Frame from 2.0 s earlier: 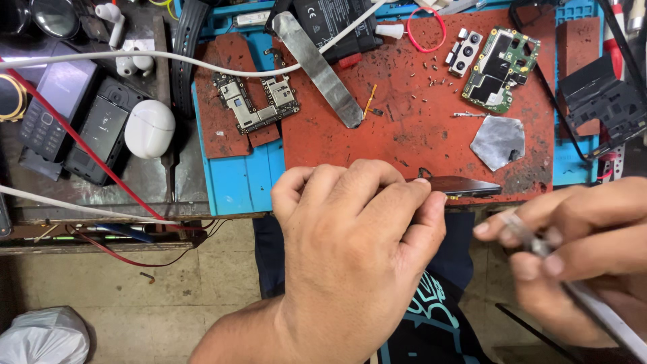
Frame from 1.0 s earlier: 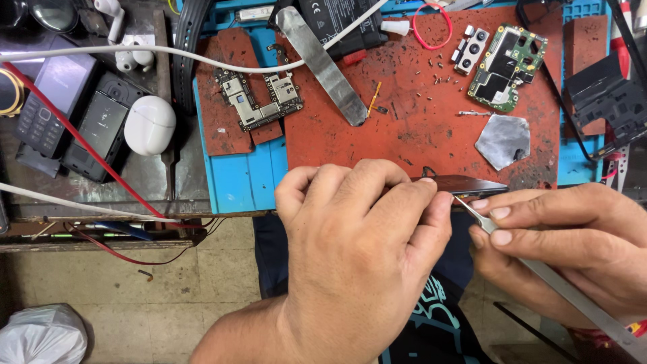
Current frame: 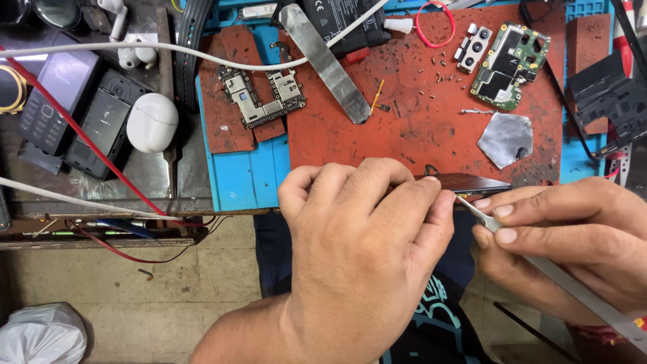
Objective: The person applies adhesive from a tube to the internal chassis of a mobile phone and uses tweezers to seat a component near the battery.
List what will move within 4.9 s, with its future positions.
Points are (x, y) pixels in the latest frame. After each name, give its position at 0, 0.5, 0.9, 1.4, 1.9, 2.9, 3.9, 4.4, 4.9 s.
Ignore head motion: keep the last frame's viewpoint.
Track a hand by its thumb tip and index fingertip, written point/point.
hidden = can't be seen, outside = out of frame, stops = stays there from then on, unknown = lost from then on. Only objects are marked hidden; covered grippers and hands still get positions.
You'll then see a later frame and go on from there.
right hand: (472, 229)/(508, 224) (476, 229)/(512, 226) (474, 227)/(510, 224) (473, 230)/(504, 224) (471, 230)/(505, 223) (472, 232)/(506, 227) (473, 230)/(513, 224) (472, 228)/(514, 220) (476, 223)/(522, 217)

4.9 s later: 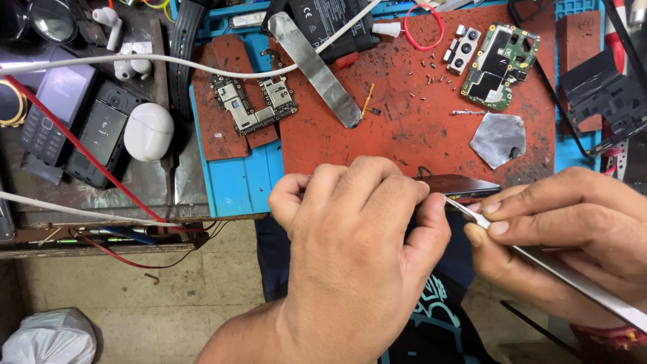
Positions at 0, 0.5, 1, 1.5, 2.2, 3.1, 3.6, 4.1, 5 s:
metal tweezers: (554, 267) (555, 268) (556, 270) (553, 278) (551, 279) (504, 295) (504, 295) (608, 280) (561, 266)
right hand: (466, 224)/(509, 218) (465, 229)/(506, 220) (468, 231)/(508, 222) (466, 236)/(503, 226) (468, 231)/(499, 225) (485, 217)/(466, 209) (489, 230)/(465, 208) (529, 238)/(560, 237) (485, 228)/(534, 229)

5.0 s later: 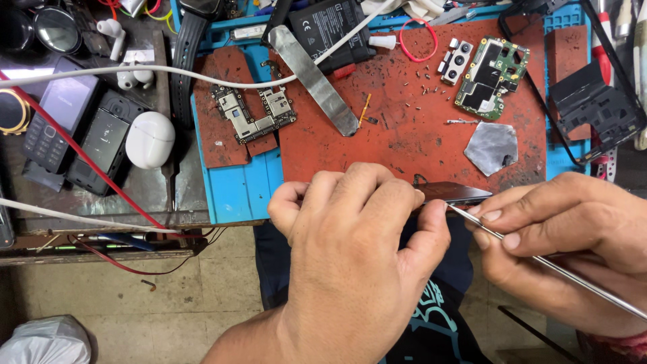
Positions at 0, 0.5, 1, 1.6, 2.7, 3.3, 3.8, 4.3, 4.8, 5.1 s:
black smartphone: (447, 191) (446, 192) (445, 194) (445, 195) (438, 197) (434, 198) (431, 199) (430, 199) (436, 198) (425, 199)
metal tweezers: (550, 265) (548, 272) (550, 273) (544, 285) (504, 288) (553, 276) (539, 280) (535, 285) (544, 290) (545, 289)
left hand: (440, 210)/(417, 211) (438, 210)/(414, 213) (439, 211)/(414, 214) (436, 213)/(411, 216) (405, 234)/(414, 194) (406, 231)/(415, 201) (406, 232)/(413, 202) (409, 229)/(412, 200) (411, 231)/(420, 199) (408, 227)/(437, 218)
right hand: (479, 230)/(525, 230) (468, 232)/(514, 235) (471, 237)/(514, 234) (481, 242)/(508, 241) (474, 216)/(451, 208) (481, 240)/(522, 235) (460, 249)/(493, 243) (458, 255)/(486, 246) (465, 246)/(490, 246) (472, 249)/(494, 242)

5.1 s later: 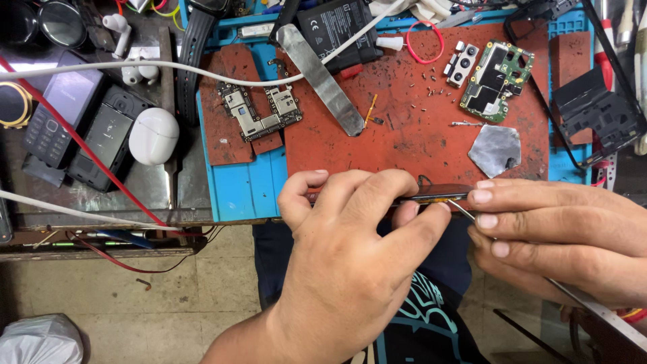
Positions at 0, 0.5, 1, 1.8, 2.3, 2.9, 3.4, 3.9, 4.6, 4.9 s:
black smartphone: (433, 192) (434, 191) (432, 192) (428, 193) (409, 190) (398, 194) (390, 194) (390, 193) (396, 193) (397, 192)
metal tweezers: (552, 281) (561, 287) (564, 284) (565, 284) (567, 291) (526, 287) (516, 285) (515, 288) stops
left hand: (418, 218)/(448, 208) (410, 226)/(446, 207) (411, 230)/(446, 206) (419, 244)/(446, 210) (425, 253)/(445, 210) (425, 257)/(444, 213) (412, 250)/(423, 211) (412, 251)/(422, 217) stops
right hand: (478, 243)/(502, 234) (488, 259)/(508, 240) (486, 251)/(517, 242) (478, 236)/(517, 242) (483, 240)/(519, 245) (479, 226)/(467, 206) (486, 225)/(469, 202) (486, 229)/(467, 206) stops

